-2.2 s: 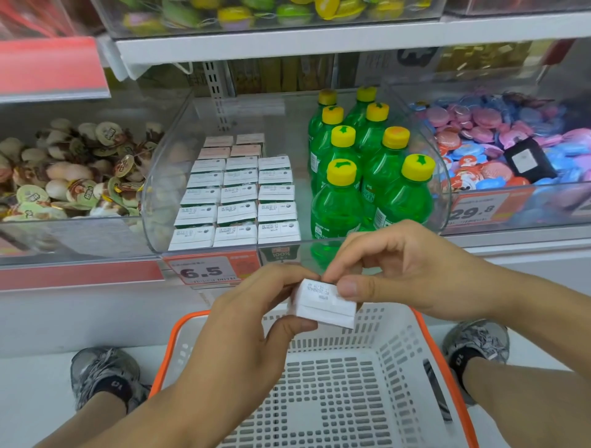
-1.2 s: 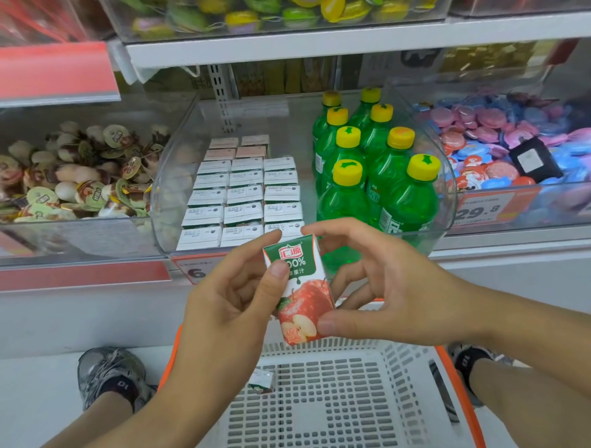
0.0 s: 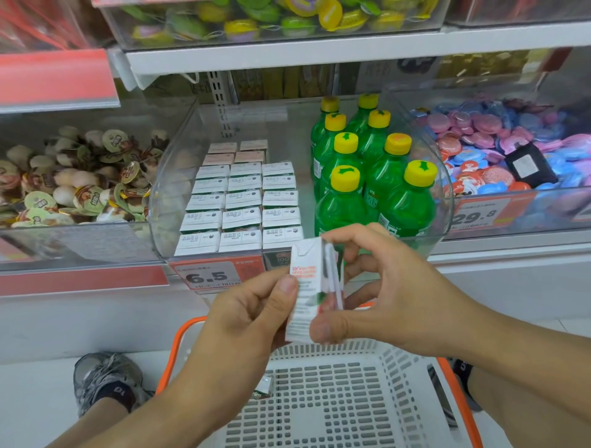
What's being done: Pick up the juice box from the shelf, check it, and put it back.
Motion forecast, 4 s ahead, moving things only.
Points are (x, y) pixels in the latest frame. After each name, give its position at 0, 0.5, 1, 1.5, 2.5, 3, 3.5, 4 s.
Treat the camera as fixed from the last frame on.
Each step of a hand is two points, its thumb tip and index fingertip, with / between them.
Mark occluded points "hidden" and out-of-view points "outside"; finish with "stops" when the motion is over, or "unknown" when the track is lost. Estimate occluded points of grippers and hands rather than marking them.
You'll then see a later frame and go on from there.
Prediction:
small apple juice box: (313, 290) (329, 310) (305, 277) (312, 281) (295, 253) (331, 218) (274, 130) (275, 150)
left hand: (295, 281)/(324, 273) (320, 310)/(333, 297) (306, 270)/(309, 270) (325, 318)/(316, 245) (252, 255)/(260, 239) (292, 266)/(269, 196) (279, 259)/(255, 231) (279, 257)/(257, 227)
right hand: (309, 346)/(307, 251) (325, 266)/(326, 266) (330, 350)/(305, 221) (326, 266)/(305, 235) (336, 273)/(318, 246) (331, 237)/(341, 188) (279, 137)/(269, 104) (278, 165)/(280, 137)

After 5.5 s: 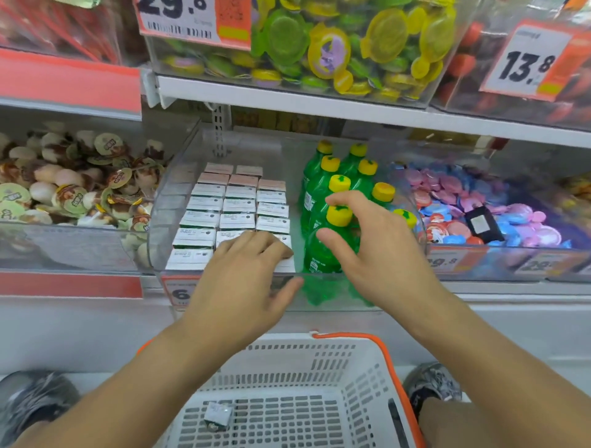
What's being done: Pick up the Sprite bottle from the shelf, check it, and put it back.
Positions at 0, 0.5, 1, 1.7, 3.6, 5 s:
green Sprite bottle with yellow cap: (328, 248) (334, 232) (331, 284) (322, 365) (317, 376) (313, 361)
left hand: (302, 278)/(288, 261) (341, 275)/(307, 207) (368, 314)/(340, 224) (368, 373)/(336, 320) (337, 346)/(327, 332) (341, 402)/(337, 326)
right hand: (320, 229)/(326, 201) (345, 221)/(369, 174) (334, 257)/(366, 204) (336, 293)/(318, 283) (322, 318)/(319, 314) (326, 382)/(311, 335)

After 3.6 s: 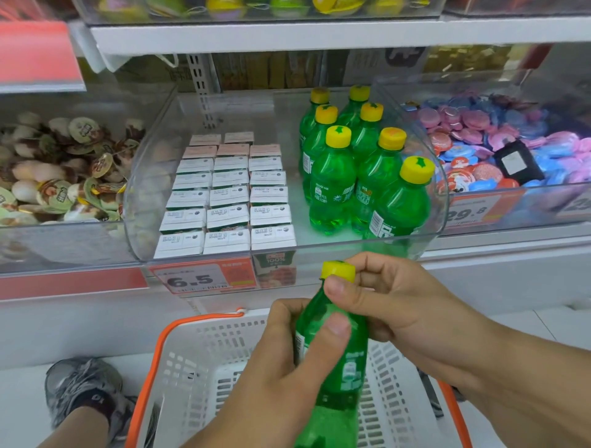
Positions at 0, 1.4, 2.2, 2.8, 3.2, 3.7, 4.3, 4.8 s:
green Sprite bottle with yellow cap: (331, 356) (325, 340) (308, 308) (320, 305) (314, 295) (301, 288) (290, 275) (298, 287)
left hand: (344, 332)/(336, 311) (357, 387)/(347, 303) (263, 249)/(287, 263) (289, 279)/(293, 232) (310, 298)/(288, 226) (296, 279)/(288, 235) (272, 268)/(275, 238) (299, 277)/(280, 235)
right hand: (326, 298)/(326, 291) (337, 369)/(315, 319) (327, 329)/(296, 309) (347, 329)/(314, 308) (310, 344)/(306, 285) (310, 324)/(311, 261) (306, 338)/(308, 250) (302, 357)/(312, 270)

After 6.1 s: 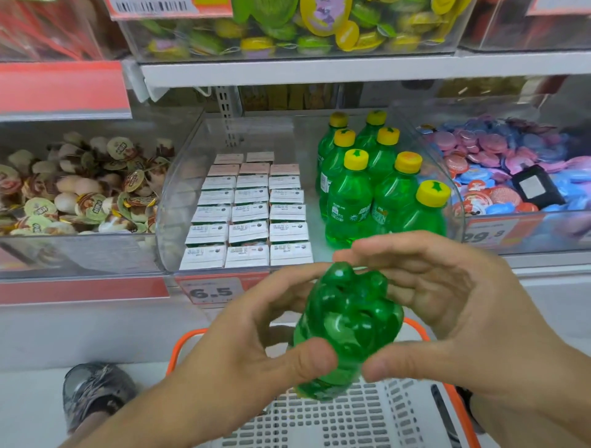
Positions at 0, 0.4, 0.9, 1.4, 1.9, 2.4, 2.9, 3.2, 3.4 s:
green Sprite bottle with yellow cap: (344, 328) (346, 336) (343, 340) (332, 254) (398, 186) (363, 231) stops
green Sprite bottle with yellow cap: (348, 200) (348, 200) (348, 200) (348, 200) (348, 200) (348, 200) (348, 200) (350, 183) (342, 181)
left hand: (342, 340)/(344, 269) (343, 376)/(342, 274) (353, 381)/(335, 288) (301, 250)/(281, 219) (314, 278)/(300, 252) (312, 277)/(304, 249) (322, 168)/(349, 146) (355, 187)/(368, 152) (340, 174)/(342, 144)
right hand: (376, 380)/(354, 252) (361, 388)/(342, 284) (371, 380)/(353, 265) (424, 299)/(400, 263) (432, 129)/(437, 105) (360, 199)/(352, 175) (372, 196)/(353, 170) (371, 201)/(355, 170) (372, 202)/(356, 170)

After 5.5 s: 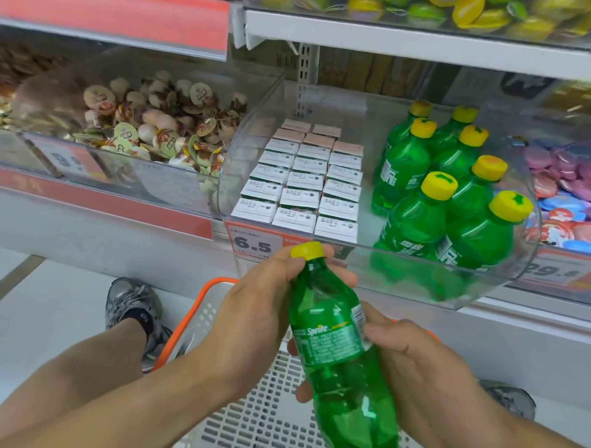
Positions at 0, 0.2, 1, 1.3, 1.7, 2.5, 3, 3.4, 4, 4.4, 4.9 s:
green Sprite bottle with yellow cap: (336, 349) (333, 344) (329, 328) (340, 321) (334, 319) (336, 295) (339, 281) (326, 287) (326, 279) (322, 288) (327, 273)
left hand: (295, 284)/(321, 265) (295, 274)/(318, 262) (297, 258)/(324, 250) (306, 248)/(319, 245) (351, 304)/(348, 258) (306, 253)/(302, 230) (328, 276)/(335, 243) (293, 264)/(317, 249) (308, 282)/(307, 250) (302, 273)/(309, 250) (315, 250)/(327, 247)

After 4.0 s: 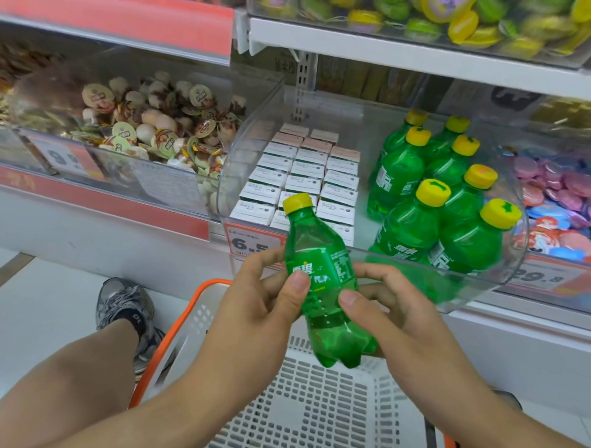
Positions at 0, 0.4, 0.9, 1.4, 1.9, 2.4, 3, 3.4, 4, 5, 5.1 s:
green Sprite bottle with yellow cap: (323, 282) (320, 290) (325, 275) (331, 276) (340, 286) (329, 285) (335, 306) (381, 253) (391, 147) (399, 194) (399, 196)
left hand: (306, 284)/(305, 252) (301, 275)/(307, 253) (314, 253)/(324, 250) (315, 265)/(327, 254) (322, 273)/(337, 247) (306, 269)/(309, 224) (340, 307)/(336, 256) (396, 303)/(383, 205) (407, 176)/(380, 122) (413, 178)/(408, 168) (416, 180)/(408, 170)
right hand: (351, 304)/(340, 271) (334, 303)/(336, 274) (345, 292)/(315, 268) (356, 305)/(348, 270) (335, 351)/(359, 268) (355, 323)/(348, 259) (374, 300)/(362, 259) (409, 271)/(398, 211) (434, 212)/(440, 181) (426, 213)/(436, 175) (422, 210)/(429, 179)

